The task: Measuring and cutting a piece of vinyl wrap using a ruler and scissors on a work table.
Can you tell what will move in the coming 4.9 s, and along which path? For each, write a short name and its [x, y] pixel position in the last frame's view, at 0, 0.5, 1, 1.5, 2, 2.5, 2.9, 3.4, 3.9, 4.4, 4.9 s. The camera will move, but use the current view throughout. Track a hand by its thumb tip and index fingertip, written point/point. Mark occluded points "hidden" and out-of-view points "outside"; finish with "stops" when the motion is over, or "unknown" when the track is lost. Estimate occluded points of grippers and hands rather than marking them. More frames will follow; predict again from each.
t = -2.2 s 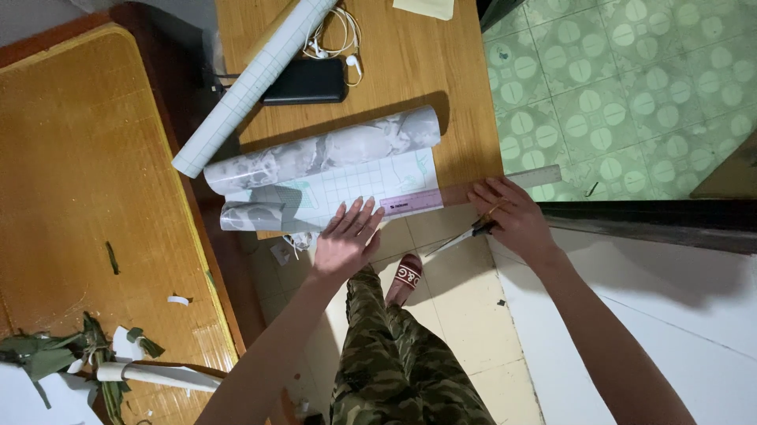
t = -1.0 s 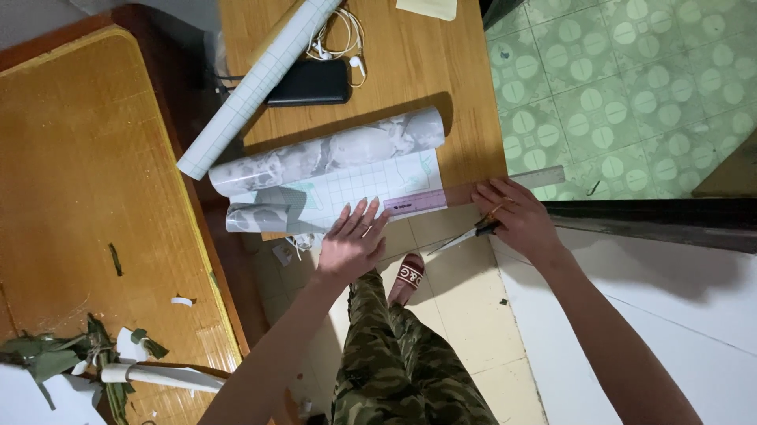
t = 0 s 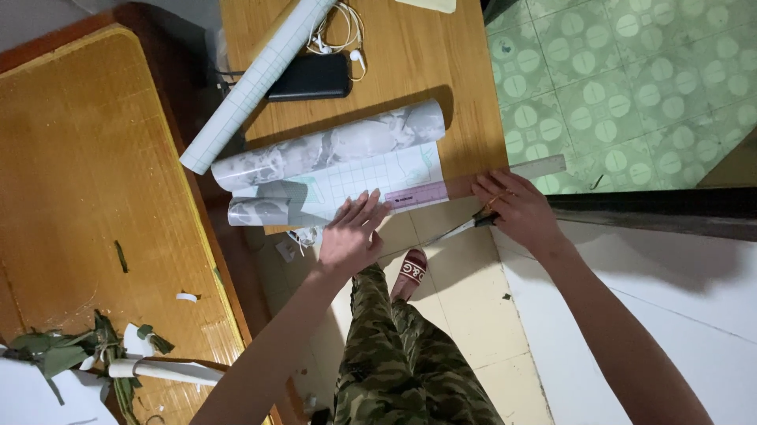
scissors: [473, 223] [472, 223] [473, 223] [472, 226] [475, 223] [509, 226] [421, 293] [400, 264] stops
left hand: [375, 232]/[391, 205] [374, 231]/[391, 204] [370, 230]/[388, 208] [379, 213]/[390, 213] [388, 206]/[388, 204] stops
right hand: [492, 205]/[474, 190] [489, 204]/[481, 198] [492, 206]/[479, 195] [493, 206]/[476, 193] [492, 206]/[477, 195] [520, 236]/[510, 224] [411, 289]/[414, 335] [382, 276]/[395, 313] stops

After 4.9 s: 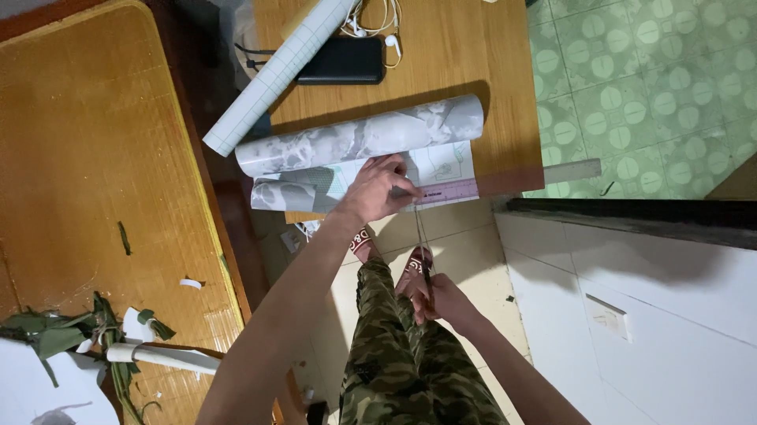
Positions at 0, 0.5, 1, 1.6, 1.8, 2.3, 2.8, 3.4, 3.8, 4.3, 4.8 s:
scissors: [423, 262] [422, 258] [439, 304] [425, 262] [424, 262] [424, 260] [425, 261] [424, 260] [422, 277] [487, 320] [539, 354]
left hand: [414, 201]/[415, 200] [413, 201]/[416, 199] [408, 206]/[420, 196] [412, 201]/[413, 198] [411, 201]/[415, 199] [413, 202]/[415, 199] [414, 201]/[415, 198] [413, 199]/[416, 198] [413, 202]/[417, 196] [410, 198]/[421, 194] [437, 230]/[441, 226]
right hand: [409, 274]/[417, 306] [401, 269]/[410, 302] [424, 299]/[431, 326] [410, 271]/[413, 310] [416, 272]/[416, 305] [417, 272]/[414, 298] [411, 270]/[414, 308] [407, 272]/[413, 306] [406, 286]/[427, 330] unknown

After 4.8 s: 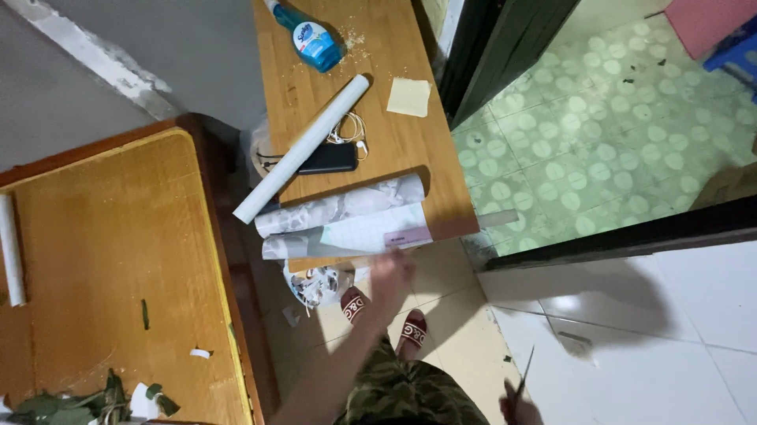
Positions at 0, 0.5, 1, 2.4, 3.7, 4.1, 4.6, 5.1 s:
pink transparent ruler: [451, 228] [451, 228] [451, 228] [454, 235] [442, 175] stops
scissors: [520, 387] [484, 358] [488, 388] [471, 252] [475, 251] [421, 280] [404, 280] [401, 277]
curled marble-pattern vinyl wrap sheet: [344, 220] [344, 220] [344, 220] [354, 226] [344, 235] [341, 242] [347, 245] [341, 236]
left hand: [409, 272]/[412, 269] [494, 391]/[481, 389] outside/[482, 420] [360, 250]/[345, 259] [377, 252]/[370, 270] [384, 260]/[380, 272] [384, 264]/[378, 270] [382, 257]/[375, 259]
right hand: [505, 370]/[503, 405] [465, 365]/[460, 385] [467, 415]/[448, 402] [489, 248]/[476, 223] [462, 251]/[479, 279] [420, 298]/[444, 326] [395, 288]/[418, 317] [393, 287]/[414, 316]

